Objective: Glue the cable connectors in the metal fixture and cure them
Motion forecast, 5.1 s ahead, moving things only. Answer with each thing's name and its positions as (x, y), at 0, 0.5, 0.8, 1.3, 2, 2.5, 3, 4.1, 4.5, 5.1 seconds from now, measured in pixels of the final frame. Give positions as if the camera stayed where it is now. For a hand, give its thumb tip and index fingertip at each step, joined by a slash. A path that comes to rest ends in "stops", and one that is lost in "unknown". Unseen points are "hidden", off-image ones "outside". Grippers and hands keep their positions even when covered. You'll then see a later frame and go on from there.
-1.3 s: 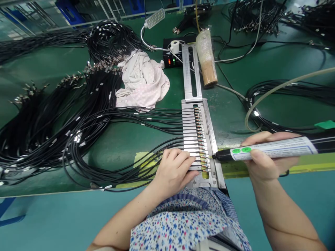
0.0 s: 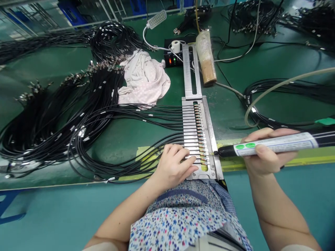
glue dispenser syringe: (277, 144) (270, 144) (270, 144) (270, 144) (274, 143) (273, 144) (271, 144) (271, 144) (284, 143) (306, 142)
left hand: (197, 166)/(195, 159) (197, 165)/(195, 155) (197, 165)/(195, 156) (197, 165)/(195, 156) (197, 165)/(195, 156) (201, 173)/(197, 160) (200, 173)/(197, 161) (199, 172)/(197, 161) (196, 162)/(196, 160) (203, 159)/(198, 163)
right hand: (255, 145)/(272, 136) (248, 144)/(267, 134) (248, 145)/(266, 135) (248, 145)/(266, 135) (252, 144)/(273, 134) (251, 146)/(267, 135) (249, 146)/(265, 134) (249, 147)/(265, 135) (263, 142)/(284, 132) (285, 139)/(302, 133)

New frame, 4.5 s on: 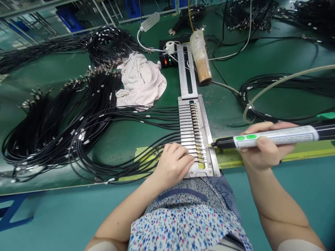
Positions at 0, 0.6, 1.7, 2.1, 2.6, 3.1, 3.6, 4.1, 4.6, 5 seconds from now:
glue dispenser syringe: (276, 137) (297, 135) (293, 136) (287, 136) (267, 140) (262, 139) (262, 140) (262, 139) (260, 138) (282, 128)
left hand: (193, 160)/(193, 158) (200, 156)/(195, 161) (197, 165)/(203, 161) (201, 166)/(203, 162) (176, 164)/(180, 162) (179, 163)/(182, 162) stops
right hand: (256, 137)/(275, 126) (278, 133)/(293, 127) (271, 135)/(288, 128) (267, 136)/(282, 127) (245, 144)/(260, 132) (241, 144)/(256, 131) (241, 144)/(256, 132) (241, 143)/(257, 131) (240, 142)/(254, 130) (270, 128)/(281, 121)

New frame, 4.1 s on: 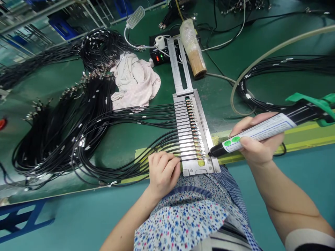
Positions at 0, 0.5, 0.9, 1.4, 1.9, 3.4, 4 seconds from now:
glue dispenser syringe: (261, 131) (257, 130) (282, 117) (295, 54) (219, 93) (201, 66) (199, 65)
slotted metal fixture with hinged lid: (195, 132) (195, 132) (195, 132) (195, 132) (195, 132) (195, 132) (194, 124)
taped cardboard tube holder: (193, 49) (193, 49) (193, 49) (193, 49) (194, 49) (195, 37) (192, 36)
left hand: (178, 161)/(180, 160) (178, 161)/(181, 160) (178, 163)/(181, 162) (159, 114)/(163, 118) (197, 53)/(191, 52) (202, 41)/(191, 29) (176, 59)/(173, 60)
right hand: (239, 137)/(254, 122) (237, 136)/(252, 121) (269, 118)/(281, 109) (272, 68)/(299, 46) (230, 97)/(215, 97) (212, 71)/(197, 70) (204, 107)/(192, 113)

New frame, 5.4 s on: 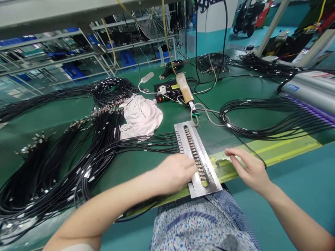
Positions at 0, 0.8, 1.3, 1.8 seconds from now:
slotted metal fixture with hinged lid: (196, 158) (204, 149) (234, 141) (268, 132)
bundle of black cables: (118, 153) (118, 153) (113, 166) (142, 139)
left hand: (194, 175)/(191, 175) (213, 207)/(209, 196) (84, 183)/(84, 176) (133, 118)/(123, 100)

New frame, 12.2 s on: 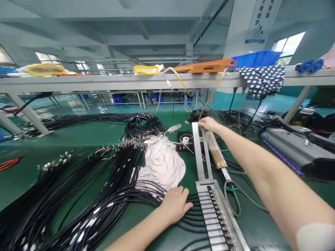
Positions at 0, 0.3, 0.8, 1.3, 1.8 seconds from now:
slotted metal fixture with hinged lid: (217, 213) (219, 206) (226, 231) outside outside
slotted metal fixture with hinged lid (second): (217, 213) (219, 206) (226, 231) outside outside
bundle of black cables: (136, 202) (136, 202) (136, 202) (147, 228) (137, 239)
left hand: (192, 204)/(188, 197) (194, 204)/(189, 197) (194, 221)/(191, 199) (201, 204)/(190, 197) (192, 200)/(185, 208)
right hand: (198, 125)/(200, 124) (197, 131)/(198, 128) (206, 156)/(201, 155) outside/(231, 236) outside/(232, 232)

